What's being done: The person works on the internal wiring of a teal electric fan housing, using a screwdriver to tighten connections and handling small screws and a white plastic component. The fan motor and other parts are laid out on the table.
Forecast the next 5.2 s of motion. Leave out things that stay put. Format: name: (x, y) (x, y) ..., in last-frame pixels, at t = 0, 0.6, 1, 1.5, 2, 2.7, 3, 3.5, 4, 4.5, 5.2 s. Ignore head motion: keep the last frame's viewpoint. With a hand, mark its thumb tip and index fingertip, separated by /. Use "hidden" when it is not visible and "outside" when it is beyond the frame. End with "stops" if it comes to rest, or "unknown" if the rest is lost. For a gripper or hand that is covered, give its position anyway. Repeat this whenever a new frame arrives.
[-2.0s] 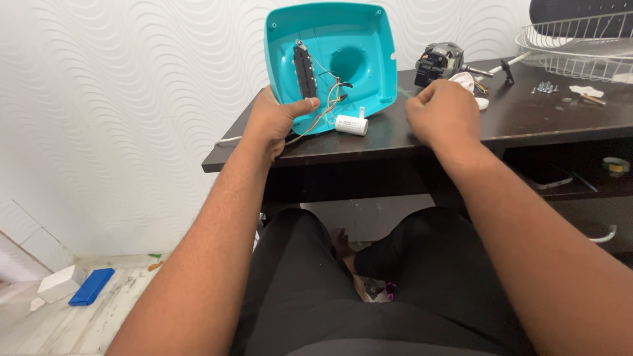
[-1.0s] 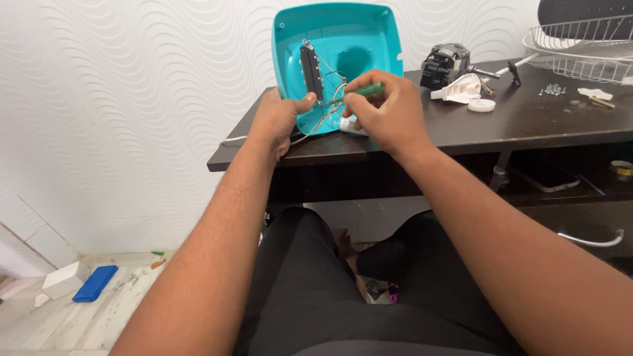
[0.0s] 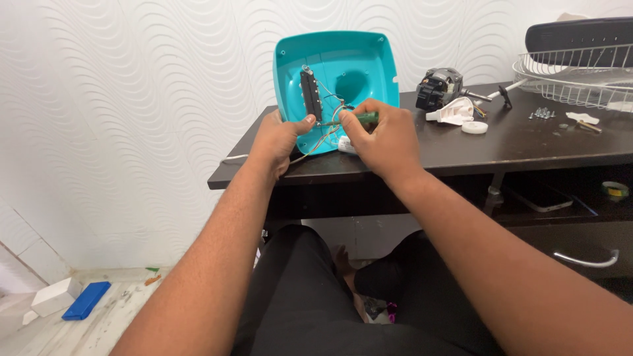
right hand: (341, 117)/(350, 122) (344, 126)/(349, 126) (342, 132)/(351, 128) (353, 120)/(354, 119) (352, 122)/(349, 116) (350, 120)/(348, 117) (347, 121)/(346, 121) (343, 116)/(343, 118) (344, 134)/(353, 126) (341, 132)/(355, 118) (337, 121)/(351, 124)

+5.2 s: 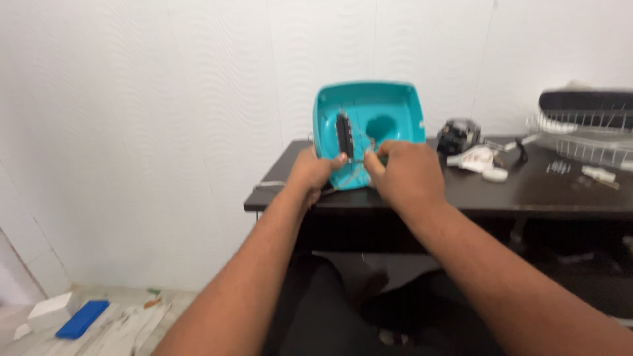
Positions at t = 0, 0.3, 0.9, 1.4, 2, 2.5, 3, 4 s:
green-handled screwdriver: (378, 158) (374, 162) (381, 164) (380, 165) (379, 163) (379, 163) (379, 163) (354, 161)
right hand: (364, 155)/(375, 158) (367, 164)/(378, 156) (373, 160)/(387, 165) (374, 162)/(384, 166) (374, 170)/(385, 161) (373, 168)/(383, 160) (368, 165)/(378, 159) (371, 176)/(363, 171)

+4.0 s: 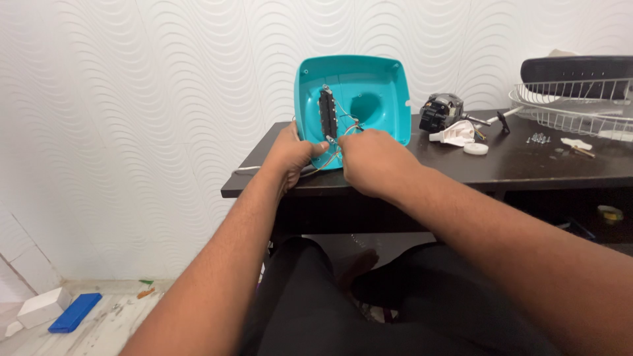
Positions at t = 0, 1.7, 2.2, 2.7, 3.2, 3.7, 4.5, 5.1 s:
teal fan base housing: (351, 109) (353, 105) (349, 107) (353, 108) (365, 106) (346, 103) (357, 108) (359, 107)
green-handled screwdriver: (337, 142) (361, 87) (366, 102) (378, 101) (380, 98) (359, 123) (359, 151) (359, 148)
left hand: (328, 147)/(322, 124) (290, 88)/(254, 76) unknown
right hand: (354, 157)/(347, 152) (365, 101)/(367, 68) (366, 109)/(374, 92) (374, 104)/(382, 99) (372, 97)/(374, 89) (350, 122)/(350, 112) (345, 153)/(354, 145) (347, 153)/(353, 142)

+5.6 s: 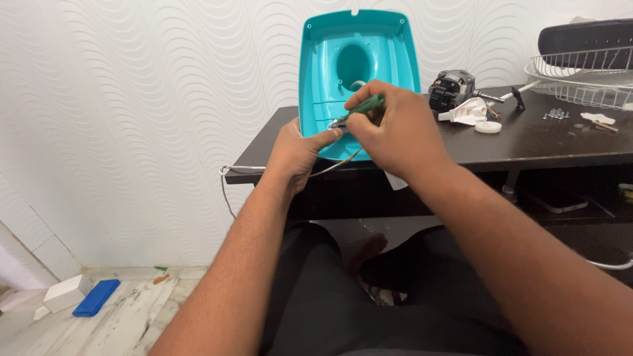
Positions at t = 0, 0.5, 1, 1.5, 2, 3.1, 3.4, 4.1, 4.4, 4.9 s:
teal fan base housing: (358, 83) (347, 80) (352, 79) (349, 77) (354, 72) (358, 71) stops
green-handled screwdriver: (361, 108) (349, 94) (359, 109) (354, 116) (357, 127) (362, 133) (370, 138) (362, 138) (369, 142) (369, 145)
left hand: (339, 134)/(331, 120) (337, 132)/(330, 118) (338, 130)/(326, 116) (339, 130)/(323, 113) (342, 133)/(321, 111) (349, 135)/(320, 112) (349, 135)/(320, 110) (349, 135)/(320, 108) stops
right hand: (354, 119)/(353, 112) (343, 111)/(350, 99) (349, 112)/(361, 113) (359, 113)/(374, 109) (361, 119)/(378, 132) (370, 136)/(382, 142) (368, 140)/(380, 141) (366, 138)/(378, 140) (368, 148)/(380, 139) (366, 149)/(380, 139)

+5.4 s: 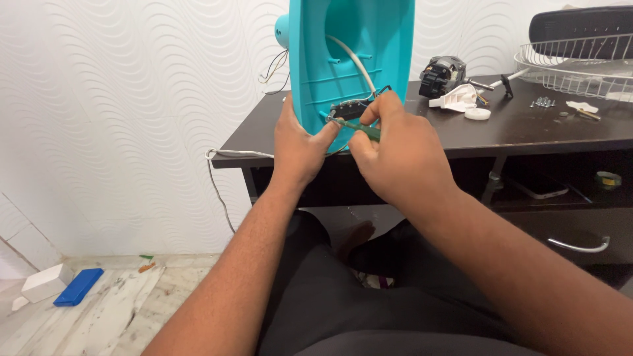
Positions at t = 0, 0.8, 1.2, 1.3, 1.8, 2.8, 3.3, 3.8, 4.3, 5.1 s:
teal fan base housing: (351, 52) (351, 53) (356, 53) (353, 52) (375, 42) (340, 71) (331, 77) (321, 76) (319, 78) (317, 83)
green-handled screwdriver: (361, 129) (355, 130) (346, 122) (351, 118) (357, 102) (430, 53) (392, 97) (384, 107) stops
white cylindrical capacitor: (371, 160) (371, 160) (371, 160) (371, 160) (371, 160) (371, 160) (371, 160) (347, 93) (365, 80) (329, 30)
left hand: (339, 120)/(316, 93) (339, 120)/(315, 93) (339, 120)/(317, 95) (338, 117)/(319, 93) (350, 101)/(330, 77) (300, 54)/(299, 32) (297, 127)/(286, 106) (335, 116)/(328, 96) (350, 109)/(332, 89) (312, 35)/(321, 46)
right hand: (360, 133)/(372, 121) (349, 135)/(352, 129) (360, 122)/(358, 135) (362, 122)/(363, 125) (371, 108)/(361, 120) (418, 55)/(427, 58) (390, 104)/(399, 109) (376, 115)/(391, 119) stops

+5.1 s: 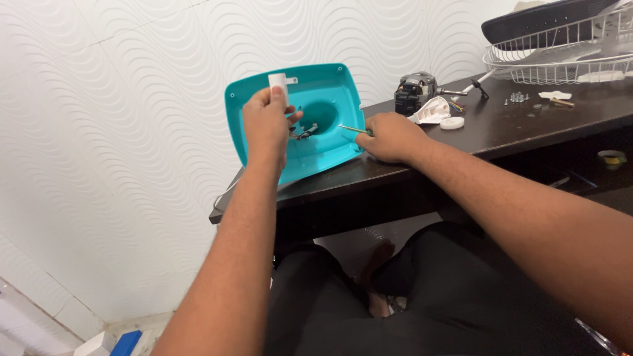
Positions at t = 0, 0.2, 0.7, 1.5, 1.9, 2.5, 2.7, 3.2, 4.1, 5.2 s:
green-handled screwdriver: (363, 132) (364, 130) (365, 131) (364, 126) (365, 124) (365, 122) hidden hidden (383, 141) (383, 141)
white cylindrical capacitor: (278, 87) (283, 96) (291, 84) (287, 101) (284, 96) (282, 94) (282, 94) (284, 94) (289, 92) (282, 91)
left hand: (277, 82)/(289, 88) (278, 98)/(273, 89) (290, 84)/(285, 69) (289, 108)/(285, 95) (288, 103)/(281, 91) (286, 100)/(279, 90) (285, 101)/(279, 90) (287, 101)/(279, 90) (292, 98)/(284, 88) (290, 95)/(280, 86)
right hand: (360, 140)/(372, 141) (360, 139)/(372, 140) (362, 140)/(373, 142) (362, 134)/(371, 137) (362, 131)/(370, 136) (361, 128)/(369, 138) (372, 97)/(380, 122) (379, 140)/(387, 134) (527, 90)/(519, 87) (527, 99)/(518, 91)

